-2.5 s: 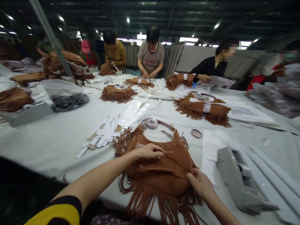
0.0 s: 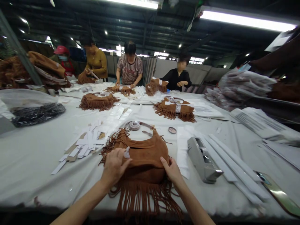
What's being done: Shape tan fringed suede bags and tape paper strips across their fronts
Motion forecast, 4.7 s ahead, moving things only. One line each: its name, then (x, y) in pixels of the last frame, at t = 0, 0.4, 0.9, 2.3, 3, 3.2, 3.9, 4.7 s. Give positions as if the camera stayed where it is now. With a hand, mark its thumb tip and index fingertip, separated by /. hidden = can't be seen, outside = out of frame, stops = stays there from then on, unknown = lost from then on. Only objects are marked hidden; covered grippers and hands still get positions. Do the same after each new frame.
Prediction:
left hand: (129, 159)/(126, 150) (143, 162)/(142, 163) (144, 164)/(140, 167) (145, 159)/(137, 163) (136, 160)/(135, 159) (136, 159)/(135, 159) (123, 173)/(126, 166) (124, 167)/(126, 168)

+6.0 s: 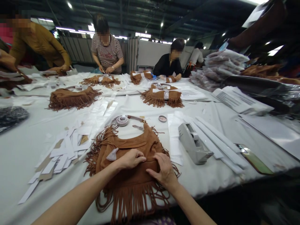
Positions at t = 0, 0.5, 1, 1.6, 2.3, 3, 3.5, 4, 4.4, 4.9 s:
tan fringed suede bag: (131, 162) (132, 160) (133, 160) (132, 159) (134, 157) (139, 144) (136, 155) (133, 165) (130, 164) (130, 160)
left hand: (146, 158)/(141, 163) (147, 155)/(138, 159) (139, 154)/(136, 159) (132, 163)/(132, 158) (132, 160)/(132, 158) unknown
right hand: (148, 168)/(153, 157) (146, 166)/(149, 163) (137, 169)/(143, 164) (129, 177)/(130, 165) (124, 177)/(129, 168) (126, 145)/(127, 138) unknown

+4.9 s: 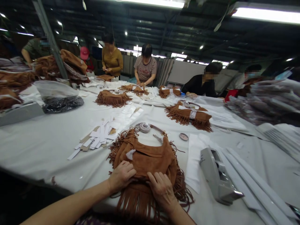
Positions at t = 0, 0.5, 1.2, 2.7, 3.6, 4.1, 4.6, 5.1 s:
tan fringed suede bag: (145, 162) (144, 166) (144, 167) (145, 169) (146, 168) stops
left hand: (135, 177)/(133, 174) (145, 177)/(147, 178) (157, 187)/(164, 185) (175, 176)/(166, 173) (172, 173)/(168, 176) (164, 172)/(163, 172) (161, 183)/(160, 179) (159, 198)/(160, 182)
right hand: (149, 178)/(148, 173) (174, 171)/(171, 167) (179, 159)/(176, 161) (174, 185)/(172, 185) (168, 170)/(169, 177) (176, 175)/(176, 176) (176, 172)/(175, 174) (143, 164)/(142, 165)

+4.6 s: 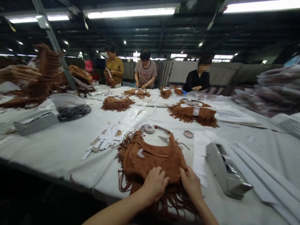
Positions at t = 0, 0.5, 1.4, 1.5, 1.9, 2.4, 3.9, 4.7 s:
left hand: (168, 178)/(166, 174) (167, 193)/(167, 178) (129, 164)/(130, 166) (130, 165)/(129, 169) (136, 161)/(132, 166) (137, 160)/(133, 162) (141, 171)/(143, 173) (144, 178)/(149, 169)
right hand: (182, 167)/(182, 169) (148, 159)/(147, 161) (135, 160)/(137, 163) (136, 160)/(138, 163) (135, 158)/(137, 161) (139, 157)/(139, 155) (176, 180)/(170, 175) (166, 182)/(161, 175)

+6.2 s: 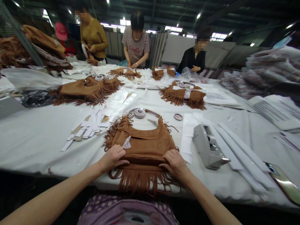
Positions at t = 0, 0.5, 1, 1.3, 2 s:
left hand: (128, 161)/(122, 157) (133, 160)/(135, 153) (139, 159)/(136, 159) (140, 154)/(136, 157) (139, 165)/(140, 165)
right hand: (159, 163)/(164, 160) (154, 162)/(152, 154) (150, 159)/(149, 157) (149, 157)/(150, 156) (154, 166)/(147, 163)

